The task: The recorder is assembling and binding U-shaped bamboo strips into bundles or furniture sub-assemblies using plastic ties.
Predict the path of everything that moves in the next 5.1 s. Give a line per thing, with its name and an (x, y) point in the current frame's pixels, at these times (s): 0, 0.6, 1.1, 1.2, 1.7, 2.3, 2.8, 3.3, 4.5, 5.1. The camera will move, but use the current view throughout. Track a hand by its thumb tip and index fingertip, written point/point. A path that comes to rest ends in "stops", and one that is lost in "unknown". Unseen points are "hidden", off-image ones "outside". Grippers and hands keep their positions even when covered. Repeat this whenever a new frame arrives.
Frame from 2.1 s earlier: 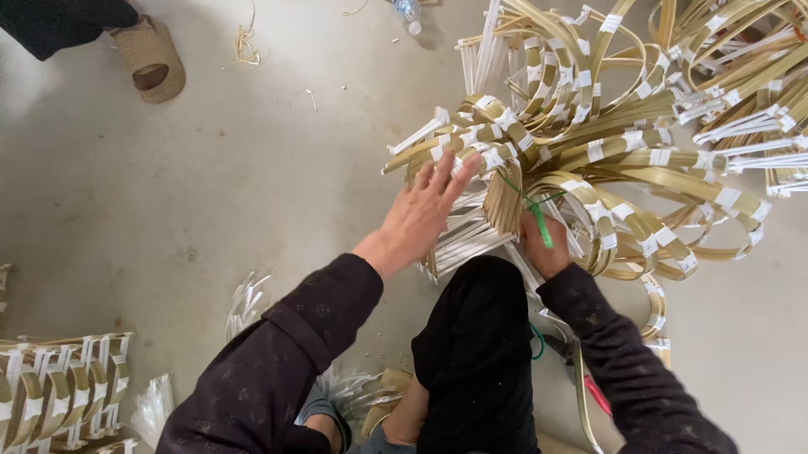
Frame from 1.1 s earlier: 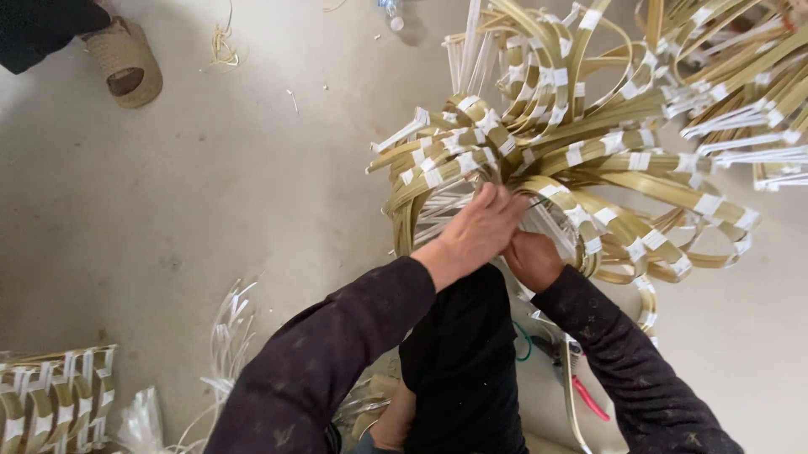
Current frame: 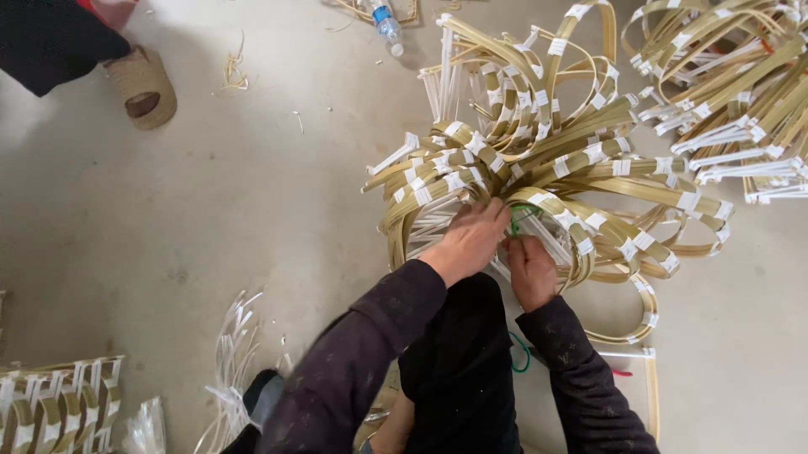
green plastic tie: (518, 219) (522, 217) (509, 277) (521, 277) (518, 399) hidden hidden hidden hidden hidden
bundle of U-shaped bamboo frames: (432, 208) (432, 208) (432, 208) (432, 208) (432, 208) (432, 208) (445, 195) (585, 160) (446, 242) (446, 242)
white plastic tie strip: hidden hidden hidden hidden hidden hidden hidden hidden (234, 340) (272, 345)
left hand: (487, 241)/(501, 216) (498, 223)/(508, 220) (485, 244)/(493, 244) (482, 263)/(486, 260) (502, 419)/(508, 407) (349, 348)/(339, 366) (339, 378)/(341, 373) (339, 373)/(342, 369) (233, 342)/(228, 346) (274, 357)/(285, 352)
right hand: (515, 243)/(509, 242) (538, 230)/(533, 232) (514, 331)/(503, 342) (514, 334)/(503, 337) (567, 368)/(548, 341) (701, 375)/(702, 353) (477, 194)/(478, 178) (574, 171)/(570, 158) (307, 370)/(304, 369) (277, 339)/(262, 328)

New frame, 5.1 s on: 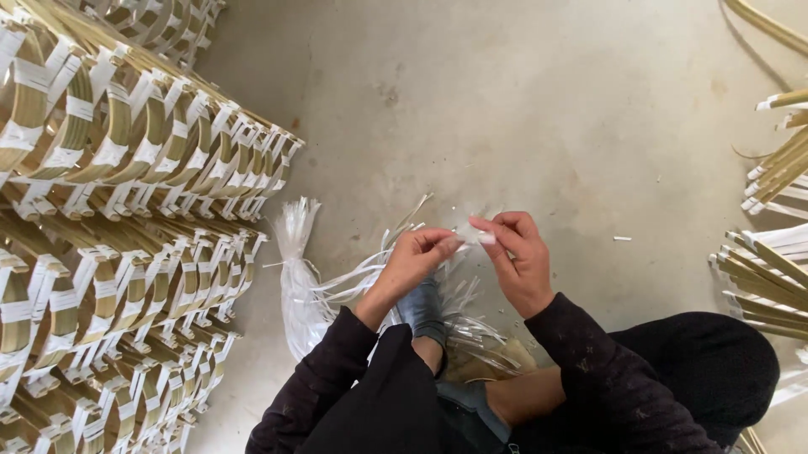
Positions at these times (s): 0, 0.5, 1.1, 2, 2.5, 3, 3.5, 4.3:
bundle of U-shaped bamboo frames: (766, 277) (766, 277) (766, 277) (766, 277) outside outside hidden hidden
white plastic tie strip: (465, 236) (476, 267) (539, 259) (657, 345) (640, 373) (581, 341) (591, 311) (518, 213)
left hand: (452, 244)/(460, 244) (464, 259)/(463, 271) (345, 296)/(344, 295) (538, 323)/(540, 318) (540, 348)/(535, 345) (527, 339)/(526, 338) (536, 309)/(543, 304) (490, 229)/(496, 223)
right hand: (484, 239)/(479, 218) (496, 238)/(484, 226) outside/(773, 234) outside outside outside outside (585, 236)/(607, 193)

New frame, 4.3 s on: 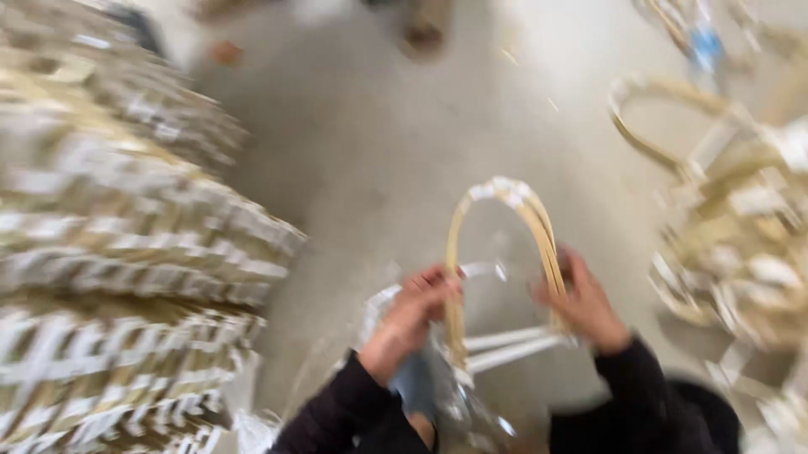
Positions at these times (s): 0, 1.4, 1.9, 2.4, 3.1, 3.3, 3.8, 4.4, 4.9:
white plastic tie strip: (477, 270) hidden hidden (484, 327) (473, 341) (489, 306) (523, 295) (519, 316) (499, 329)
U-shaped bamboo frame with white crossbar: (499, 271) (453, 290) (447, 277) (497, 287) (590, 354) (518, 302) (477, 301) (499, 298) (500, 304)
U-shaped bamboo frame with white crossbar: (511, 277) (478, 296) (680, 244) (564, 272) (576, 261) (539, 274) (637, 277) (623, 281) (620, 280)
left hand: (455, 284)/(461, 280) (450, 307)/(454, 304) (433, 330)/(434, 294) (438, 376)/(466, 336) (414, 366)/(481, 330) (400, 331)/(448, 295) (391, 308)/(438, 286) (451, 325)/(448, 320) (428, 307)/(443, 290)
right hand: (538, 288)/(550, 252) (502, 331)/(491, 311) (686, 251)/(686, 245) (582, 259)/(575, 261) (517, 328)/(498, 273) (546, 323)/(537, 319) (649, 298)/(639, 295) (601, 271)/(590, 265) (600, 261)/(587, 254)

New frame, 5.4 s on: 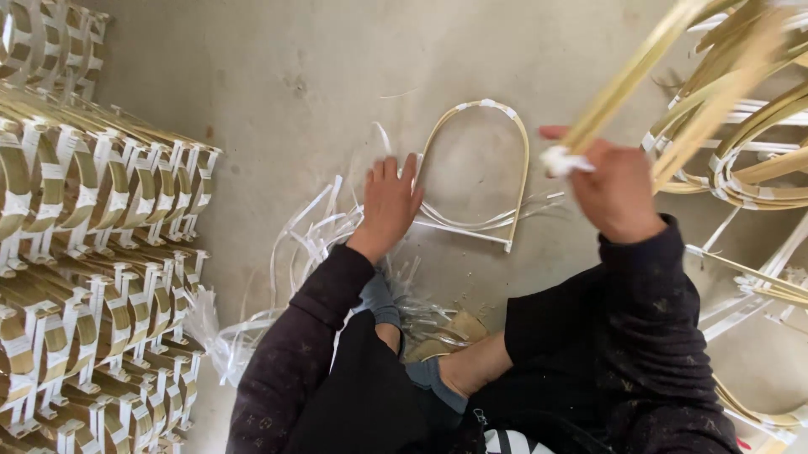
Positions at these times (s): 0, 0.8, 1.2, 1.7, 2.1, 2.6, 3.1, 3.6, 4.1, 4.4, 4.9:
white plastic tie strip: (467, 223) (464, 208) (462, 181) (436, 193) (388, 207) stops
U-shaped bamboo frame with white crossbar: (472, 177) (469, 169) (459, 172) (452, 182) (452, 182) (452, 182) (452, 182) (452, 182) (449, 182) (431, 169) (372, 158)
U-shaped bamboo frame with white crossbar: (663, 95) (613, 106) (671, 103) (653, 102) (525, 159) (494, 230) (492, 189) (569, 101) (502, 120) (498, 115) (456, 188)
left hand: (416, 185)/(416, 152) (420, 210)/(414, 181) (414, 216)/(406, 188) (371, 172)/(365, 140) (363, 138)/(341, 108) (457, 242)/(468, 209) (438, 216)/(443, 188) (449, 205)/(440, 167) (406, 193)/(399, 171) (403, 189)/(400, 166) (399, 185)/(399, 166)
right hand: (556, 160)/(545, 141) (555, 180)/(563, 176) (582, 155)/(592, 151) (569, 132)/(572, 126) (616, 150)/(628, 128) (534, 163)/(544, 127) (599, 146)/(603, 130) (690, 127)/(682, 124) (587, 157)/(580, 169) (559, 177)/(593, 107) (524, 209)/(532, 136)

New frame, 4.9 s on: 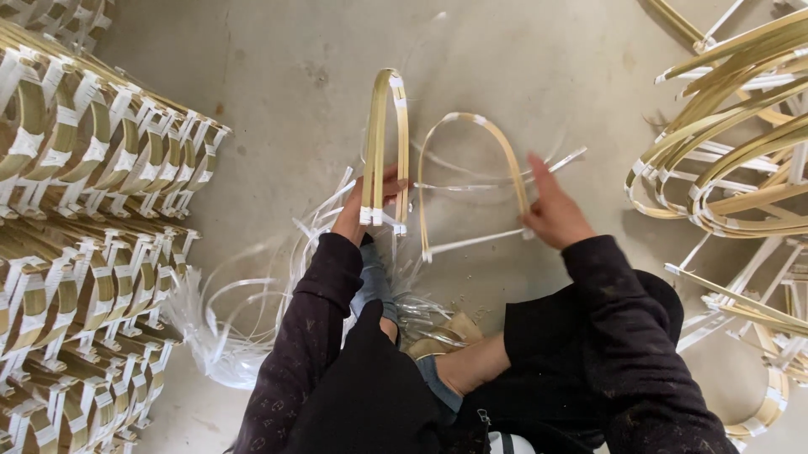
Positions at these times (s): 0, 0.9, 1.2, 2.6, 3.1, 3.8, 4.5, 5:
U-shaped bamboo frame with white crossbar: (385, 154) (426, 158) (403, 170) (431, 209) (432, 229) (438, 261) (445, 255) (438, 209)
U-shaped bamboo frame with white crossbar: (473, 187) (481, 176) (473, 169) stops
left hand: (405, 184)/(405, 166) (401, 181)/(397, 161) (391, 191)/(393, 169) (368, 230)/(361, 175) (404, 268)/(409, 255) (409, 262)/(427, 275) (412, 256)/(423, 267) (334, 165)/(361, 154)
right hand: (524, 218)/(538, 151) (515, 218)/(533, 177) (485, 140)/(488, 122) (494, 225)/(476, 210) (479, 227)/(464, 185) (444, 250)/(441, 204) (444, 233)/(456, 199) (499, 186)/(479, 171)

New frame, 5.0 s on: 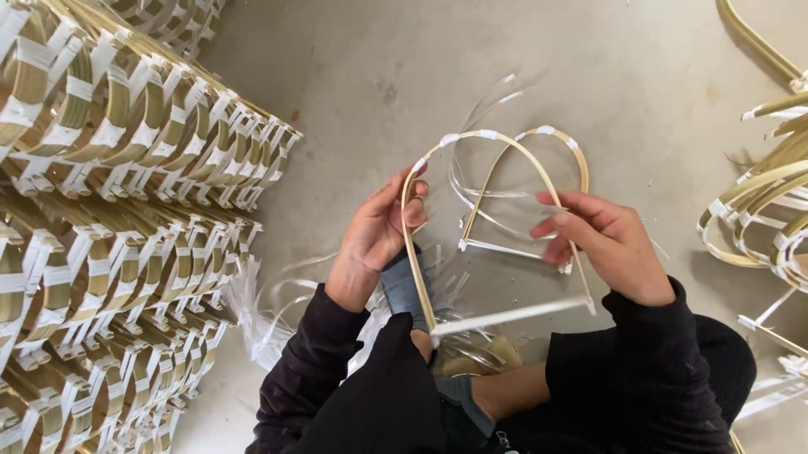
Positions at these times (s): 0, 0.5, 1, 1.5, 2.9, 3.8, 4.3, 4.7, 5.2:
U-shaped bamboo frame with white crossbar: (495, 233) (501, 234) (486, 220) (544, 200) (533, 186) (525, 187) stops
U-shaped bamboo frame with white crossbar: hidden hidden hidden hidden outside (543, 171) (522, 197) (516, 188) (518, 172)
U-shaped bamboo frame with white crossbar: hidden hidden hidden hidden hidden (657, 159) (657, 159) (657, 159) (690, 133)
left hand: (397, 181)/(424, 172) (397, 171)/(432, 166) (431, 238)/(454, 206) (468, 199)/(484, 180) (486, 194)/(480, 167) (431, 146)/(483, 146) (445, 198)/(458, 176) (458, 202)/(460, 181) (455, 195)/(455, 171)
right hand: (561, 218)/(540, 199) (567, 227)/(546, 201) (542, 201)/(530, 177) (615, 214)/(623, 187) (767, 179)/outside (609, 214)/(590, 211) (591, 188)/(587, 193) (601, 187)/(622, 147) (676, 176)/(688, 167)

